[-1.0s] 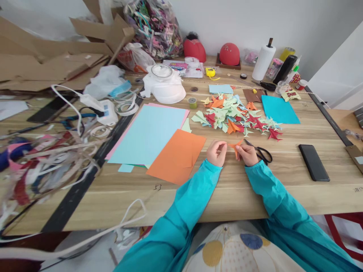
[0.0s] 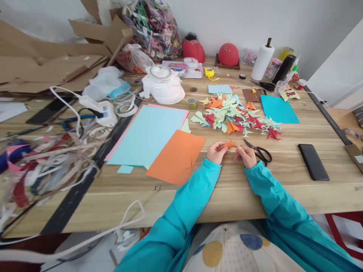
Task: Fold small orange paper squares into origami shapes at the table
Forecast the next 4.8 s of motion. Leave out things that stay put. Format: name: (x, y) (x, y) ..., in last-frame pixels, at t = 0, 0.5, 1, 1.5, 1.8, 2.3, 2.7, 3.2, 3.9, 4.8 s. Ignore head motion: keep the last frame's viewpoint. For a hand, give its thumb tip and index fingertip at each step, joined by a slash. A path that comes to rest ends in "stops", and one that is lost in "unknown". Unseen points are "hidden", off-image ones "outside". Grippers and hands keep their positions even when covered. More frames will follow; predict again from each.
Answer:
small orange origami paper: (231, 145) (234, 147) (234, 150) (233, 152) (234, 153) (233, 153) stops
left hand: (230, 147)/(227, 145) (233, 149)/(231, 147) (233, 151)/(232, 149) (233, 151)/(233, 149) (233, 151)/(232, 150) (232, 151)/(232, 150) (232, 149)/(232, 148) (235, 152)/(232, 149) (233, 151)/(231, 148) (233, 152)/(232, 151)
right hand: (239, 146)/(236, 154) (234, 151)/(234, 149) (233, 151)/(234, 148) (234, 152)/(234, 149) (235, 152)/(234, 151) (235, 153)/(237, 152) (236, 153)/(237, 152) (235, 153)/(233, 151) (233, 153)/(231, 148) (233, 154)/(232, 152)

